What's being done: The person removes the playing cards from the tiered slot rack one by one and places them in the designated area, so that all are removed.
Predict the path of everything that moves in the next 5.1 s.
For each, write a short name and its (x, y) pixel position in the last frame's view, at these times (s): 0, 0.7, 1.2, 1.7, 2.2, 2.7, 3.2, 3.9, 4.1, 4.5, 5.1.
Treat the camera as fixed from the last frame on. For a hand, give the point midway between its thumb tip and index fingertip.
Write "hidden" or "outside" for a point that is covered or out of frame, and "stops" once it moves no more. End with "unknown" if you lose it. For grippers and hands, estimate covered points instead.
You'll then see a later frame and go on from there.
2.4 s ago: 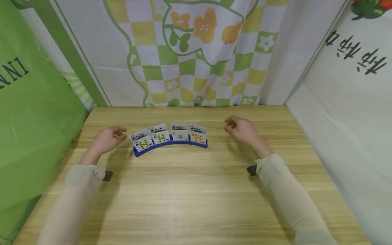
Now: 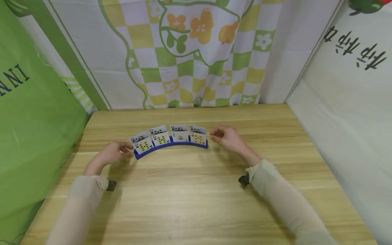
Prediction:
seven of hearts card: (198, 139) (198, 139) (198, 139) (198, 139) (198, 138) (198, 139) (201, 138) (205, 138) (207, 137) (211, 134) (218, 127)
right hand: (213, 136) (212, 136) (211, 136) (210, 137) (209, 136) (208, 136) (210, 134) (214, 130) (216, 128) (221, 124) (227, 117)

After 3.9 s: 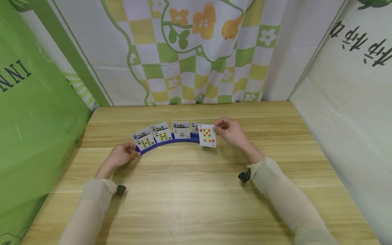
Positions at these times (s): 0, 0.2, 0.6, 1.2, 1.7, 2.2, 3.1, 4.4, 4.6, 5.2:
seven of hearts card: (207, 135) (209, 134) (213, 132) (220, 125) (222, 126) (222, 127) (222, 129) (221, 132) stops
right hand: (216, 128) (218, 125) (223, 122) (230, 115) (230, 116) (230, 117) (231, 121) stops

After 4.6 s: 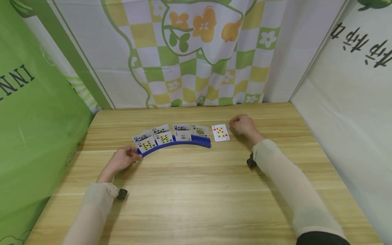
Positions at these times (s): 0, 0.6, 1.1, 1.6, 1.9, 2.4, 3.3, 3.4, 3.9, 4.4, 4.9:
right hand: (233, 123) (232, 123) (229, 122) (225, 123) (223, 124) (218, 125) (213, 128) stops

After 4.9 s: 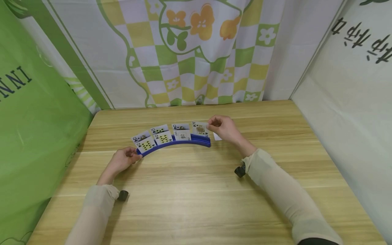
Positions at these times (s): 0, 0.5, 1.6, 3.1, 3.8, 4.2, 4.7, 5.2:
king of spades card: (200, 129) (201, 127) (211, 123) (229, 121) (234, 124) (235, 128) stops
right hand: (209, 126) (211, 122) (221, 116) (238, 112) (242, 114) (244, 119) (246, 123) (247, 124)

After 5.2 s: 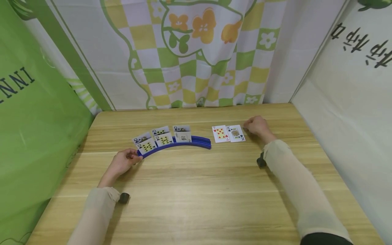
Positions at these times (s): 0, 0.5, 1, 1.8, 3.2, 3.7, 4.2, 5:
right hand: (247, 126) (245, 123) (240, 121) (230, 120) (214, 126) (209, 130) (204, 132) (198, 133)

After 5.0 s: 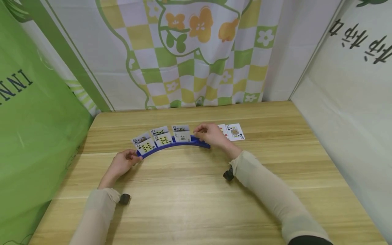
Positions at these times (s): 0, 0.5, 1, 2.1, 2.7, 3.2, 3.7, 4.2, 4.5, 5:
joker card: (183, 137) (183, 137) (182, 136) (185, 136) (192, 136) (200, 130) (207, 126) (217, 124) (223, 122) (232, 120)
right hand: (197, 133) (194, 133) (192, 134) (194, 130) (199, 127) (209, 121) (215, 117) (225, 114) (231, 112) (240, 110)

